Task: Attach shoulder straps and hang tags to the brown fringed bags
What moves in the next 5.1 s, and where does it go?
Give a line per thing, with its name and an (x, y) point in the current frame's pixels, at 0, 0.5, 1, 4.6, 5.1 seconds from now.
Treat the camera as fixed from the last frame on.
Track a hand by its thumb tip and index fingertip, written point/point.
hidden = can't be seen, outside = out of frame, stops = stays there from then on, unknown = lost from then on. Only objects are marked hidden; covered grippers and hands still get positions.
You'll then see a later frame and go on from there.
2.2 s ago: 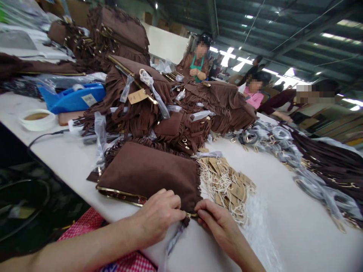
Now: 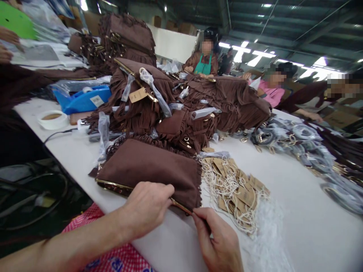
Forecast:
brown fringed bag: (152, 172) (154, 177) (150, 171) (148, 162) (148, 162)
kraft hang tag with string: hidden hidden hidden (264, 145) (178, 154)
left hand: (168, 204)/(167, 208) (90, 171)/(88, 176) (116, 178)/(120, 157) unknown

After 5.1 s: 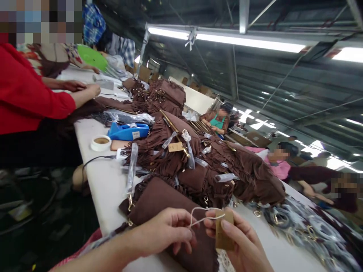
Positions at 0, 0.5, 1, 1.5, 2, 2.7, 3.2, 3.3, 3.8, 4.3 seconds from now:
brown fringed bag: (170, 212) (170, 212) (170, 212) (172, 202) (170, 204) (170, 205) (170, 206) (170, 206) (170, 205) (169, 201)
kraft hang tag with string: (225, 230) (184, 235) (139, 229) (139, 200) (133, 209) hidden hidden hidden hidden (138, 209)
left hand: (192, 241)/(200, 231) (163, 257)/(158, 259) (124, 205)/(136, 200) (127, 203)/(124, 205) (118, 207)/(117, 215) (117, 206)/(118, 214) (122, 206)/(129, 208) (123, 211)/(128, 213) (128, 219)/(126, 219) (128, 185)/(128, 191)

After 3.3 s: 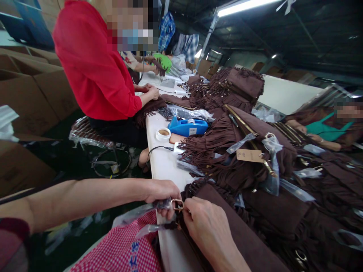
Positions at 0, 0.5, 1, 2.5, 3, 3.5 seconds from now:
kraft hang tag with string: hidden hidden (193, 211) (201, 231) (202, 229) (193, 223)
left hand: (177, 204)/(182, 208) (181, 214)/(179, 213) (186, 181)/(186, 187) (186, 196)/(182, 202) (188, 197)/(186, 201) (183, 201)/(188, 199)
right hand: (190, 207)/(187, 216) (188, 210)/(186, 219) (200, 215)/(196, 208) (193, 192)/(190, 203) (195, 192)/(191, 197) (201, 237)/(188, 219)

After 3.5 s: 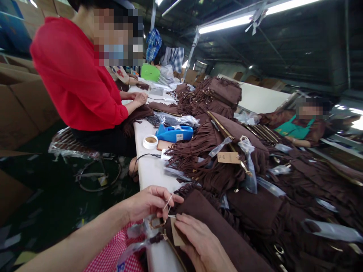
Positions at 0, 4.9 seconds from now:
left hand: (167, 210)/(172, 207) (194, 226)/(194, 225)
right hand: (187, 245)/(174, 228) outside/(257, 239)

